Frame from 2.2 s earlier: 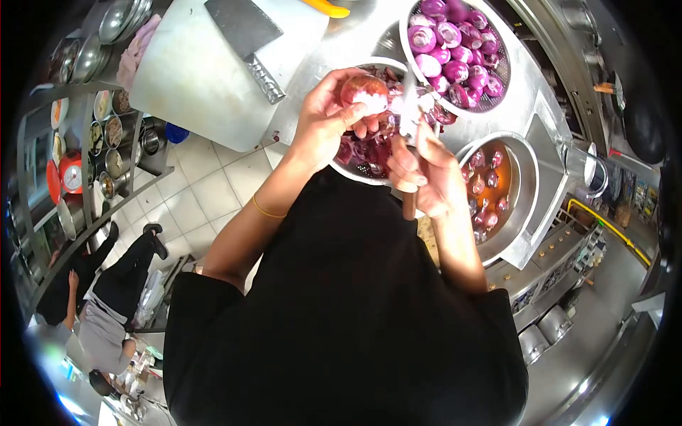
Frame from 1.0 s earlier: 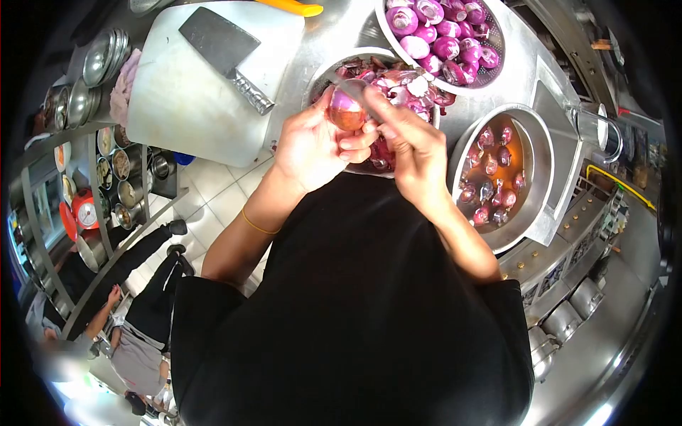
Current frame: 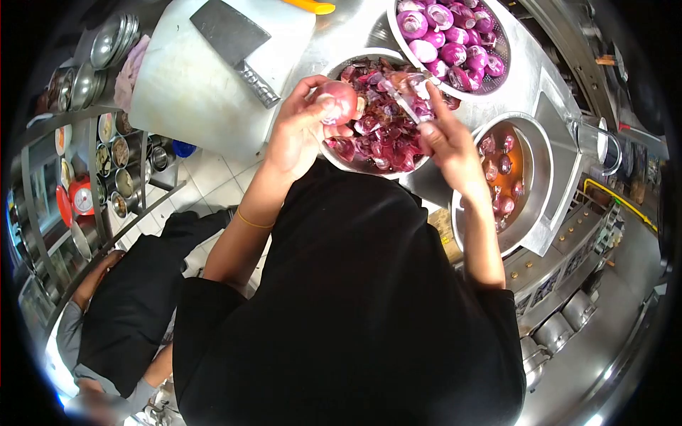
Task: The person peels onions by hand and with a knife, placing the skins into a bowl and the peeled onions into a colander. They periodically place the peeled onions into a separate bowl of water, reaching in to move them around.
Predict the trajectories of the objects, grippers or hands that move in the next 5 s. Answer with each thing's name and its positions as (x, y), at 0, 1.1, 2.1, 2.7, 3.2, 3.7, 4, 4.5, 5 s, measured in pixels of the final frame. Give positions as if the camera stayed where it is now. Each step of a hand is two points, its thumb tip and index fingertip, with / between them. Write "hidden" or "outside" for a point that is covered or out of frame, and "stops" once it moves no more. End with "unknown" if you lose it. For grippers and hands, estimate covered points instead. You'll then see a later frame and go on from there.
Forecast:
red onion: (336, 103) (350, 106) (356, 104) (354, 106) (363, 109) (360, 109) (356, 115) stops
small paring knife: (416, 117) (372, 109) (400, 110) (385, 126) (414, 107) (398, 139) (404, 134) (415, 118) (444, 113)
left hand: (329, 102)/(334, 77) (374, 121)/(342, 77) (373, 126)/(341, 79) (370, 127)/(346, 79) (371, 129)/(349, 81) (365, 129)/(352, 88) (364, 132)/(352, 91) (359, 132)/(350, 96) (357, 136)/(339, 90)
right hand: (426, 120)/(431, 83) (393, 127)/(378, 89) (404, 123)/(396, 87) (396, 137)/(379, 98) (415, 118)/(409, 83) (409, 149)/(402, 93) (415, 146)/(400, 99) (419, 133)/(403, 96) (443, 123)/(438, 84)

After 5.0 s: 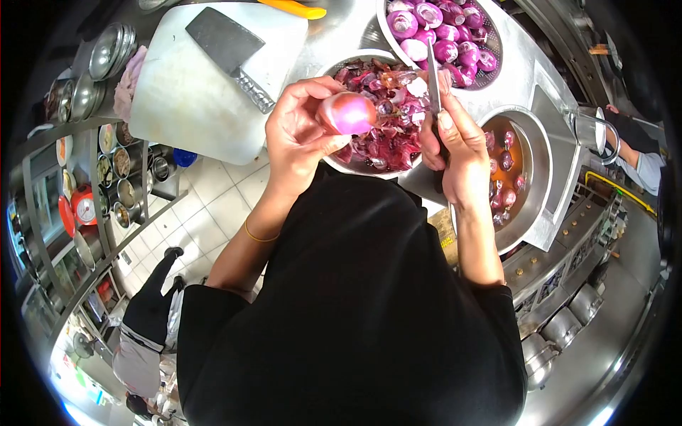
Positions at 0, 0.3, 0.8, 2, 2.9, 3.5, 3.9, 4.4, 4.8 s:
red onion: (347, 113) (349, 106) (349, 104) (334, 115) (339, 109) (339, 114) (339, 114) (344, 115) (325, 113)
small paring knife: (436, 106) (387, 138) (412, 121) (399, 134) (373, 136) (375, 136) (373, 137) (408, 116) (387, 134)
left hand: (349, 133)/(330, 90) (357, 125)/(327, 82) (357, 122)/(336, 76) (349, 129)/(324, 91) (358, 120)/(334, 86) (363, 124)/(335, 91) (360, 124)/(334, 92) (364, 125)/(336, 94) (335, 125)/(313, 89)
right hand: (435, 117)/(428, 79) (398, 147)/(399, 96) (414, 125)/(417, 88) (403, 143)/(419, 92) (382, 144)/(378, 96) (383, 142)/(377, 99) (382, 144)/(371, 103) (408, 118)/(407, 85) (393, 139)/(404, 99)

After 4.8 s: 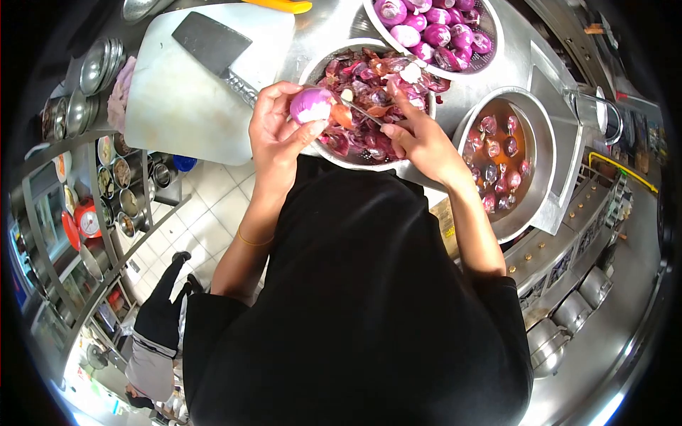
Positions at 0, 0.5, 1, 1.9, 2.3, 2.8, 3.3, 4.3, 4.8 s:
red onion: (313, 106) (360, 129) (369, 150) (336, 102) (339, 107) (338, 107) (340, 106) (328, 109) (331, 104)
small paring knife: (382, 124) (405, 122) (402, 117) (406, 121) (380, 132) (381, 129) (378, 129) (439, 111) (407, 115)
left hand: (325, 118)/(300, 83) (368, 144)/(379, 111) (376, 162)/(384, 134) (347, 116)/(327, 80) (355, 119)/(333, 81) (358, 115)/(326, 87) (355, 116)/(325, 88) (340, 124)/(316, 78) (317, 110)/(326, 93)
right hand: (388, 128)/(397, 86) (405, 132)/(407, 70) (410, 131)/(418, 62) (409, 131)/(419, 82) (382, 142)/(372, 102) (384, 136)/(379, 95) (383, 140)/(376, 96) (440, 110)/(434, 83) (410, 122)/(416, 92)

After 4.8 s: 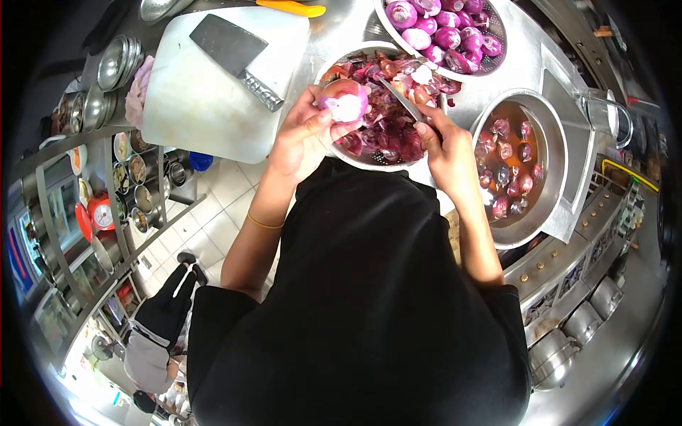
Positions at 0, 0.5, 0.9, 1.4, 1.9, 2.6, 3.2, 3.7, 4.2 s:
red onion: (343, 102) (356, 104) (358, 105) (359, 106) (363, 107) (374, 115) (391, 122) (461, 122) (321, 104)
small paring knife: (418, 115) (397, 130) (399, 128) (393, 126) (379, 119) (422, 124) (451, 142) (478, 160) hidden
left hand: (329, 108)/(338, 92) (340, 106)/(350, 75) (343, 108)/(352, 78) (343, 109)/(351, 80) (353, 111)/(355, 80) (372, 140)/(369, 81) (405, 139)/(396, 81) (466, 147)/(455, 53) (328, 124)/(309, 63)
right hand: (421, 122)/(425, 92) (400, 139)/(405, 98) (402, 135)/(406, 99) (398, 136)/(395, 101) (403, 138)/(378, 98) (430, 125)/(435, 86) (455, 148)/(450, 126) (472, 168)/(491, 132) (419, 114)/(416, 87)

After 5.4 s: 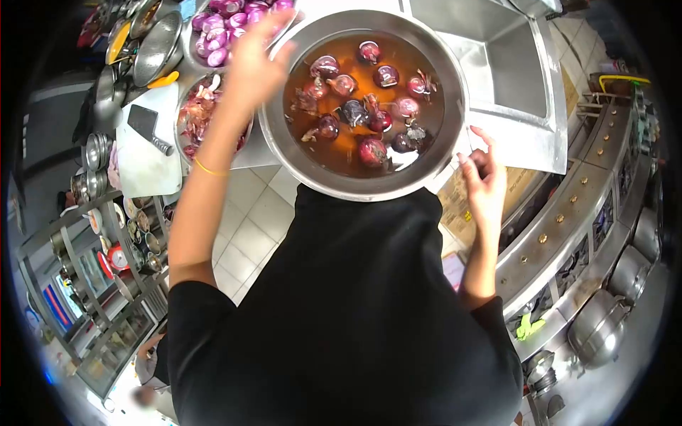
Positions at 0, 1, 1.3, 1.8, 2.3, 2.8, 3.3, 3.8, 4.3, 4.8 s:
small paring knife: (468, 151) hidden hidden (177, 158) (179, 151) (178, 131) (190, 123) (202, 116) (193, 110) (173, 124)
dark red onion: hidden hidden hidden (161, 144) (160, 142) (160, 129) (169, 136) (162, 131) (163, 129) (156, 133)
left hand: (284, 42)/(288, 16) (358, 98)/(354, 80) (253, 99)/(249, 76) (152, 141)/(162, 128) (151, 140)/(158, 125) (162, 130)/(158, 116) (175, 141)/(163, 125) (154, 137)/(159, 122) (157, 124)/(163, 116) (146, 125)/(159, 116)
right hand: (456, 155)/(470, 124) (461, 99)/(462, 61) (358, 94)/(365, 58) (179, 162)/(176, 140) (180, 155)/(175, 136) (176, 137)/(177, 118) (197, 104)/(194, 110) (195, 118)/(201, 102) (187, 113)/(193, 93) (176, 130)/(171, 108)

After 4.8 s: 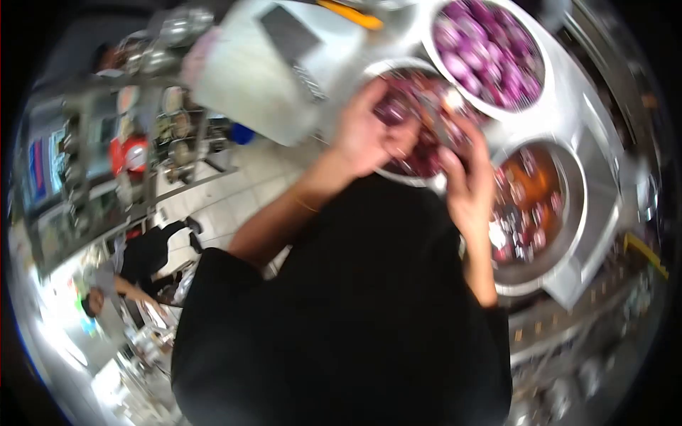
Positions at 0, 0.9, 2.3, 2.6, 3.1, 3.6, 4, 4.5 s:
small paring knife: (445, 138) (409, 129) (448, 123) (429, 137) (445, 131) (430, 153) (461, 135) (437, 139)
dark red onion: (393, 109) (371, 120) (387, 116) (390, 116) (402, 122) (404, 130) (409, 133) (398, 120)
left hand: (378, 80)/(418, 99) (381, 134)/(365, 96) (383, 119)/(390, 89) (379, 109)/(396, 90) (391, 119)/(407, 95) (403, 129)/(403, 91) (412, 151)/(414, 94) (397, 134)/(399, 92)
right hand: (445, 149)/(455, 118) (407, 140)/(405, 110) (453, 127)/(445, 110) (432, 147)/(441, 109) (442, 136)/(436, 111) (440, 155)/(436, 115) (463, 138)/(458, 109) (437, 146)/(437, 129)

